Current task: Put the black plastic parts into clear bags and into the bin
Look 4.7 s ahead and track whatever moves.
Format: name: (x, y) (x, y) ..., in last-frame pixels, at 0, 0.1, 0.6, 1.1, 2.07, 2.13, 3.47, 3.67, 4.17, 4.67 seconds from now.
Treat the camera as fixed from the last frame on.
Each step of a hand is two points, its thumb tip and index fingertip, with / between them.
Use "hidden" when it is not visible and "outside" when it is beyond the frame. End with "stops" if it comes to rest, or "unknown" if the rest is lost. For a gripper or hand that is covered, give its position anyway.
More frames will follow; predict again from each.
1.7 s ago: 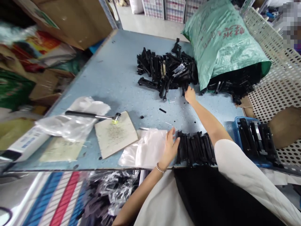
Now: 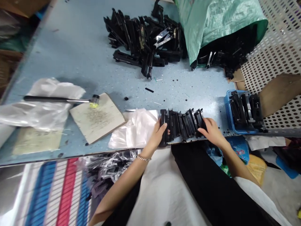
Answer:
black plastic part: (173, 124) (173, 124) (173, 124) (173, 124) (173, 124) (173, 124) (167, 115) (165, 115) (147, 115) (148, 117)
black plastic part: (164, 127) (165, 125) (160, 126) (151, 120) (136, 115) (134, 115) hidden hidden hidden hidden
black plastic part: (200, 122) (199, 120) (202, 110) stops
left hand: (167, 121)/(164, 115) (167, 118)/(166, 115) (166, 127)/(162, 121) (148, 130)/(148, 133) (128, 131)/(138, 124) (129, 131)/(136, 120) (126, 169)/(128, 170) (146, 141)/(145, 137) (147, 129)/(144, 131) (132, 133)/(139, 123)
right hand: (199, 126)/(201, 116) (198, 125)/(201, 115) (171, 142)/(170, 131) (168, 127)/(167, 127) (153, 120)/(155, 121) (156, 120)/(156, 122) (176, 118)/(177, 112) (175, 119)/(176, 116) (161, 119)/(162, 122) (161, 124)/(162, 125)

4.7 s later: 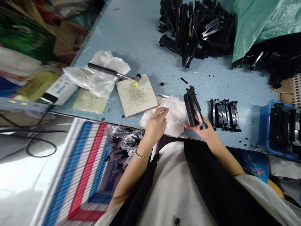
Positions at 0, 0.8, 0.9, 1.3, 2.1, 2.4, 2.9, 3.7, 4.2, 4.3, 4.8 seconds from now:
black plastic part: (193, 108) (187, 120) (182, 118) (144, 156) hidden hidden hidden hidden hidden hidden hidden
black plastic part: (216, 115) (216, 115) (216, 115) (218, 111) (214, 115) (204, 117) (186, 127) (181, 118) (141, 154) (141, 150) hidden
black plastic part: (224, 116) (224, 116) (224, 116) (224, 116) (224, 116) (224, 116) (224, 116) (224, 116) (223, 110) (221, 109) (207, 120)
clear plastic bag: (173, 116) (174, 115) (180, 116) (141, 148) hidden hidden hidden hidden hidden hidden hidden
clear plastic bag: hidden hidden hidden (172, 116) (172, 115) (173, 116) (173, 114) (178, 116) (141, 153) (140, 150) hidden
left hand: (164, 118)/(171, 111) (174, 131)/(180, 122) (181, 137)/(193, 128) (151, 161)/(154, 149) (176, 118)/(176, 121) (175, 118)/(175, 120) (166, 120)/(172, 107) (180, 137)/(188, 126) (142, 154)/(145, 147) (141, 150)/(143, 146) (179, 118)/(179, 121)
right hand: (195, 117)/(193, 118) (186, 124)/(183, 127) (184, 127)/(184, 128) (206, 120)/(207, 113) (216, 122)/(221, 114) (204, 126)/(200, 124) (189, 132)/(183, 132) (182, 125)/(183, 127) (216, 114)/(215, 108) (219, 113)/(221, 106) (208, 125)/(208, 118)

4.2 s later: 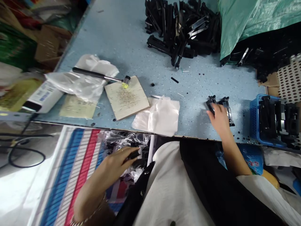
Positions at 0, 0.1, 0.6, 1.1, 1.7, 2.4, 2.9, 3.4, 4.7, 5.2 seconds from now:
black plastic part: (212, 105) (212, 105) (198, 117) (180, 125) (179, 123) hidden hidden hidden hidden hidden
black plastic part: (227, 110) (227, 110) (227, 110) (227, 110) (227, 110) (223, 106) (207, 115) (185, 125) (154, 127) hidden
clear plastic bag: hidden hidden hidden hidden hidden (164, 116) (165, 113) (165, 115) (155, 121) hidden
left hand: (135, 156)/(139, 149) (135, 152)/(137, 149) (171, 117)/(172, 120) (163, 119)/(163, 118) (164, 126)/(168, 112) unknown
right hand: (207, 111)/(206, 105) (211, 109)/(212, 102) (201, 122)/(200, 115) (187, 130)/(186, 132) (180, 127)/(177, 128) (223, 109)/(223, 104) (210, 121)/(212, 113) (189, 131)/(188, 132) (169, 137)/(165, 130) (185, 122)/(183, 120)

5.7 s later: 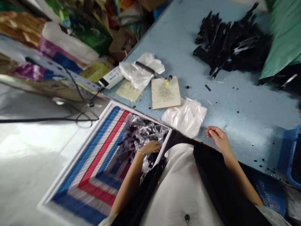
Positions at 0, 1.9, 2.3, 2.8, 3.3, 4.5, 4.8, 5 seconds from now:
bunch of black plastic parts: (228, 44) (237, 86) (245, 94) (248, 83) stops
black plastic part: hidden hidden (271, 127) (277, 157) (239, 149) (235, 126) (230, 131) (227, 134)
left hand: (168, 143)/(166, 146) (222, 69)/(214, 68) (226, 121)/(236, 103) (265, 142)/(264, 136) (231, 150)/(230, 128) (233, 121)/(229, 117) unknown
right hand: (210, 130)/(207, 129) (239, 106)/(246, 104) (265, 119)/(261, 117) (266, 151)/(251, 146) (244, 139)/(238, 142) (217, 144)/(219, 146) (251, 127)/(246, 127) (273, 129)/(273, 126)

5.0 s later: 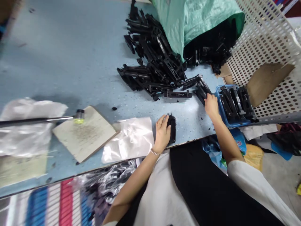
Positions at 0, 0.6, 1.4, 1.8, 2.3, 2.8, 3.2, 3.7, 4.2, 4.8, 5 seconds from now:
black plastic part: (202, 95) (175, 125) (161, 127) (153, 129) stops
black plastic part: (206, 86) (206, 86) (201, 82) (176, 108) (167, 117) (136, 121) (166, 125) (155, 126) stops
black plastic part: (178, 94) (178, 94) (178, 94) (178, 94) (178, 94) (178, 94) (179, 101) (172, 115) (173, 132) (157, 123) (144, 123)
left hand: (170, 124)/(169, 116) (178, 121)/(177, 121) (162, 122)/(156, 115) (172, 117)/(169, 105) (173, 115)/(166, 112) (147, 116)/(138, 115) (169, 120)/(162, 111) (178, 115)/(173, 110) (180, 121)/(175, 116) (152, 109)/(149, 109) (143, 111)/(145, 111)
right hand: (205, 97)/(204, 95) (180, 114)/(181, 115) (201, 88)/(200, 84) (184, 104)/(180, 102) (179, 108)/(175, 115) (171, 108)/(169, 105) (183, 101)/(180, 100) (182, 118)/(182, 121) (177, 116)/(178, 114) (167, 140)/(168, 138) (183, 96)/(179, 93)

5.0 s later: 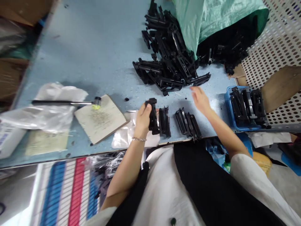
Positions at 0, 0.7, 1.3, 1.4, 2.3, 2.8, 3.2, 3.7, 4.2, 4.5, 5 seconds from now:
black plastic part: (152, 116) (170, 116) hidden hidden hidden hidden hidden hidden hidden hidden hidden
black plastic part: (201, 80) (192, 101) (177, 116) (170, 116) (174, 116) (173, 129) (158, 158) (128, 124) (153, 106) (151, 112) (150, 117)
left hand: (153, 104)/(154, 104) (186, 113)/(181, 101) (182, 109)/(178, 111) (176, 107)/(173, 110) (179, 120)/(168, 109) (177, 135)/(170, 115) (167, 144)/(178, 144) (136, 141)/(133, 139) (152, 131)/(152, 131) (146, 133)/(148, 135) (141, 134)/(143, 128)
right hand: (192, 94)/(188, 91) (196, 103)/(192, 101) (186, 115)/(186, 114) (179, 131)/(181, 124) (193, 113)/(189, 105) (180, 132)/(170, 124) (177, 150)/(167, 141) (140, 125)/(141, 129) (160, 115)/(161, 117) (162, 118)/(157, 122) (161, 122)/(158, 129)

